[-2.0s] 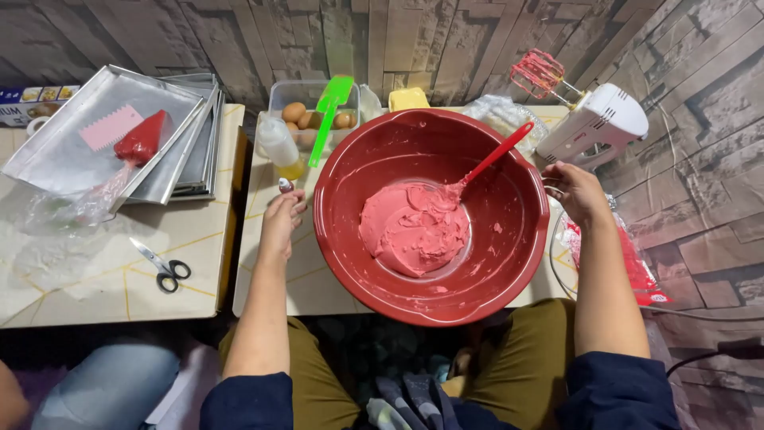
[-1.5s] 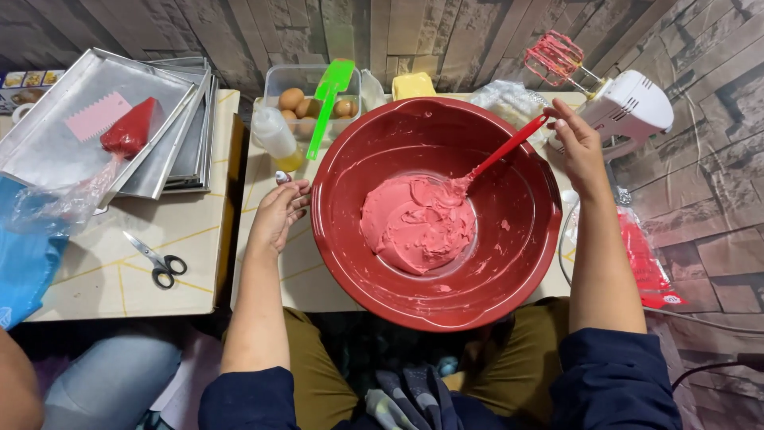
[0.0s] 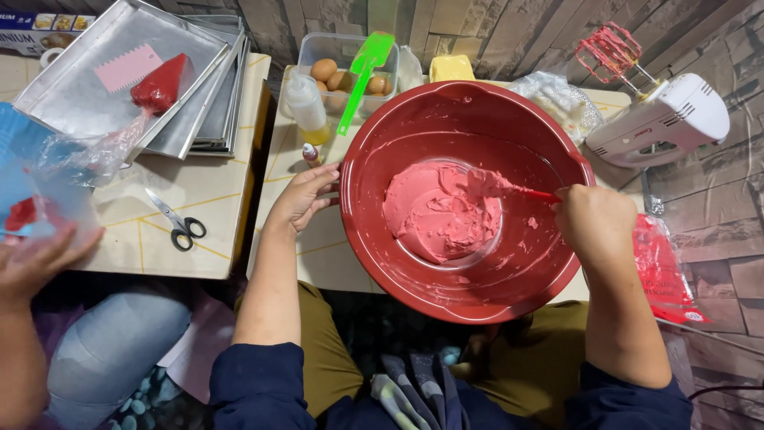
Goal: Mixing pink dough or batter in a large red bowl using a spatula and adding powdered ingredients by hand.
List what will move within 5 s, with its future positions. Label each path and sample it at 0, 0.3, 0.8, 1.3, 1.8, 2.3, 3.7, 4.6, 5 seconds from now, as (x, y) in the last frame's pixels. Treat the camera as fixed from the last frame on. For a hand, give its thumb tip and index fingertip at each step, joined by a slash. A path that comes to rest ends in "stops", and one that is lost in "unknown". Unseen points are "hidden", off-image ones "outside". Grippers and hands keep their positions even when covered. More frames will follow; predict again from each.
red spatula: (532, 193) (520, 186) (469, 177) (454, 217) (507, 243) (490, 230) (483, 242) (451, 233) (498, 199)
right hand: (564, 207)/(566, 198) (542, 201)/(548, 202) (491, 185)/(492, 186) (479, 229)/(465, 217) (548, 259)/(533, 245) (528, 243)/(513, 232) (502, 259)/(492, 248) (463, 244)/(452, 233) (525, 212)/(513, 207)

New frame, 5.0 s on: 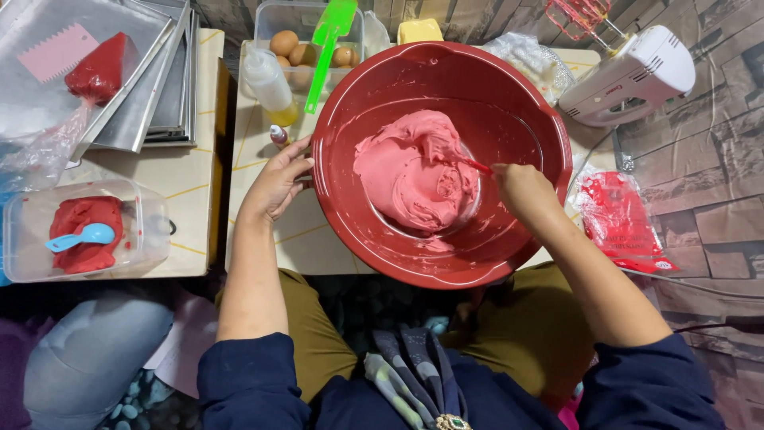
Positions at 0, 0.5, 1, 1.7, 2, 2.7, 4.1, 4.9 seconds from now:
large red mixing bowl: (441, 165) (448, 187) (448, 184) (451, 180) (450, 180) (454, 181) (450, 178) (443, 152)
red spatula: (476, 166) (521, 193) (493, 149) (472, 231) (537, 192) (467, 182) (526, 221) (526, 166)
left hand: (313, 163)/(312, 136) (324, 173)/(326, 143) (327, 173)/(322, 142) (327, 169)/(322, 140) (320, 170)/(326, 141) (330, 172)/(326, 142) (321, 172)/(327, 143) (332, 169)/(323, 139)
right hand: (503, 177)/(491, 173) (550, 215)/(536, 206) (510, 154)/(501, 151) (504, 235)/(495, 233) (587, 196)/(565, 186) (480, 193)/(475, 186) (563, 228)/(550, 217) (552, 185)/(546, 175)

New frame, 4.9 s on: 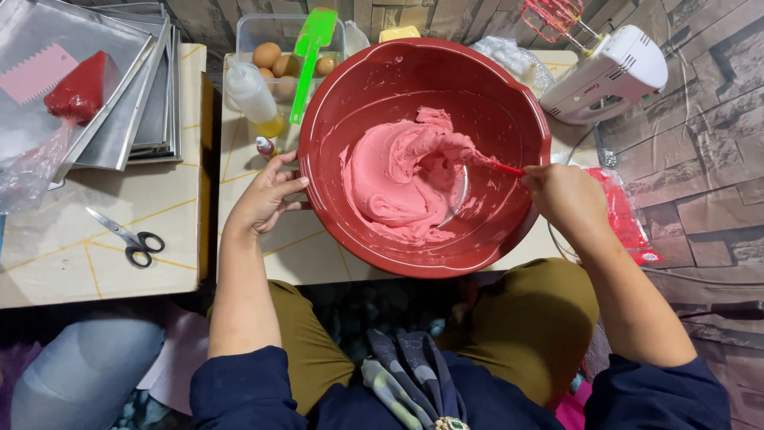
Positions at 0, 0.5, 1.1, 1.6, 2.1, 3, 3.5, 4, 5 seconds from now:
large red mixing bowl: (424, 158) (423, 156) (433, 163) (442, 181) (450, 191) (430, 183) (432, 192) (432, 196) (440, 192)
red spatula: (505, 168) (452, 196) (512, 187) (494, 163) (470, 149) (464, 210) (490, 171) (417, 162) (521, 194)
left hand: (312, 182)/(302, 152) (313, 180)/(302, 150) (317, 206)/(311, 180) (330, 205)/(321, 196) (317, 153)/(320, 144) (306, 161)/(305, 143) (305, 173)/(302, 167) (319, 152)/(323, 151) (312, 144)/(318, 139)
right hand: (531, 185)/(525, 176) (481, 215)/(466, 197) (539, 208)/(534, 202) (520, 178)/(516, 180) (493, 156)/(490, 155) (488, 204)/(477, 203) (517, 189)/(513, 181) (445, 164)/(434, 163) (541, 211)/(544, 214)

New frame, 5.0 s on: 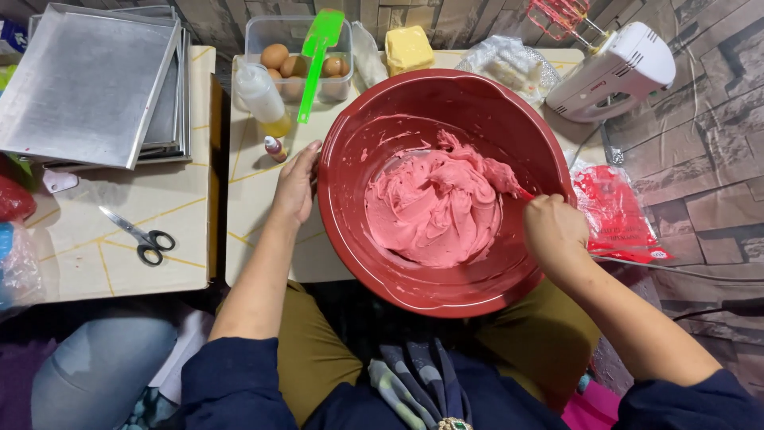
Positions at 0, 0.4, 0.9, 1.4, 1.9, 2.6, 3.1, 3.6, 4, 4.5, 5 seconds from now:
large red mixing bowl: (444, 192) (440, 174) (438, 169) (434, 167) stops
red spatula: (525, 195) (463, 144) (455, 210) (509, 139) (490, 233) (459, 164) (512, 188) (471, 149) (412, 190) (498, 190) (435, 149)
left hand: (316, 145)/(322, 140) (316, 153)/(315, 139) (312, 166)/(313, 151) (315, 152)/(316, 147) (309, 157)/(315, 151) (307, 158)/(311, 152) (306, 157)/(311, 153) (305, 160)/(309, 157) (305, 158)/(308, 161) (306, 155)/(310, 157) (308, 159)/(313, 156)
right hand: (546, 211)/(549, 214) (488, 155)/(484, 153) (491, 216)/(474, 207) (530, 145)/(528, 139) (511, 242)/(504, 238) (474, 173)/(486, 178) (540, 217)/(544, 211) (485, 169)/(484, 172) (452, 197)/(431, 189) (540, 206)/(524, 194) (453, 159)/(453, 161)

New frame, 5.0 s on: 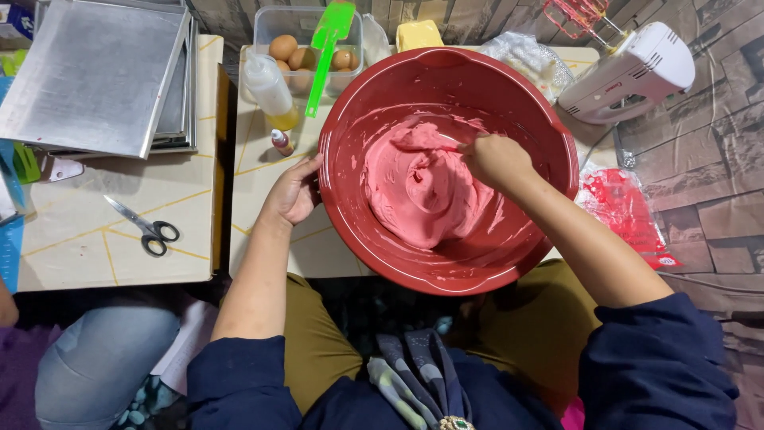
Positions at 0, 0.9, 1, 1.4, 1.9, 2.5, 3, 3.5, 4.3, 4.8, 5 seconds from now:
large red mixing bowl: (448, 171) (451, 166) (451, 168) (444, 176) (405, 190) (399, 192) (395, 188) (404, 188) (433, 182) stops
red spatula: (454, 147) (541, 179) (542, 171) (559, 149) (575, 182) stops
small plastic bag of white powder: (375, 38) (375, 38) (375, 38) (375, 38) (375, 38) (375, 38) (378, 34) outside (432, 178) (402, 237) (402, 239)
left hand: (325, 153)/(329, 150) (330, 145)/(335, 145) (329, 146)/(333, 148) (321, 157)/(321, 150) (279, 160)/(283, 153) (270, 157)/(275, 151) (269, 152)/(274, 145) (271, 156)/(280, 152) (360, 205)/(363, 175) (365, 244)/(380, 233) (369, 242)/(381, 238)
right hand: (469, 158)/(469, 160) (552, 181)/(543, 176) (550, 177)/(546, 171) (548, 165)/(544, 162) (538, 70)/(537, 63) (408, 47)/(404, 43) (386, 43)/(384, 52) outside (532, 188)/(482, 175) (455, 254)/(458, 209) (419, 261)/(416, 222)

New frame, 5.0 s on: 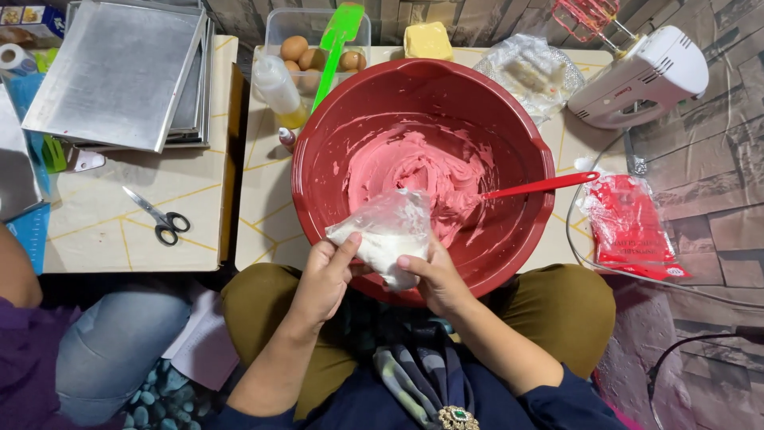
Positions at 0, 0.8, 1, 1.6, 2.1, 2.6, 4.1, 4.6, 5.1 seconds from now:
small plastic bag of white powder: (384, 236) (393, 223) (399, 207) (391, 176) (377, 203) (391, 191) (436, 58) outside (387, 11)
left hand: (353, 239)/(367, 235) (367, 234)/(355, 197) (321, 222)/(307, 190) (305, 226)/(294, 201) (312, 219)/(308, 194) (375, 176)/(368, 171) (360, 84)/(354, 63) (258, 110)/(252, 97) (249, 97)/(244, 86)
right hand: (400, 259)/(403, 221) (377, 209)/(366, 207) (389, 196)/(379, 189) (380, 155)/(367, 161) (358, 198)/(355, 201) (361, 208)/(376, 196) (466, 27)/(468, 34) outside (400, 8)/(408, 14)

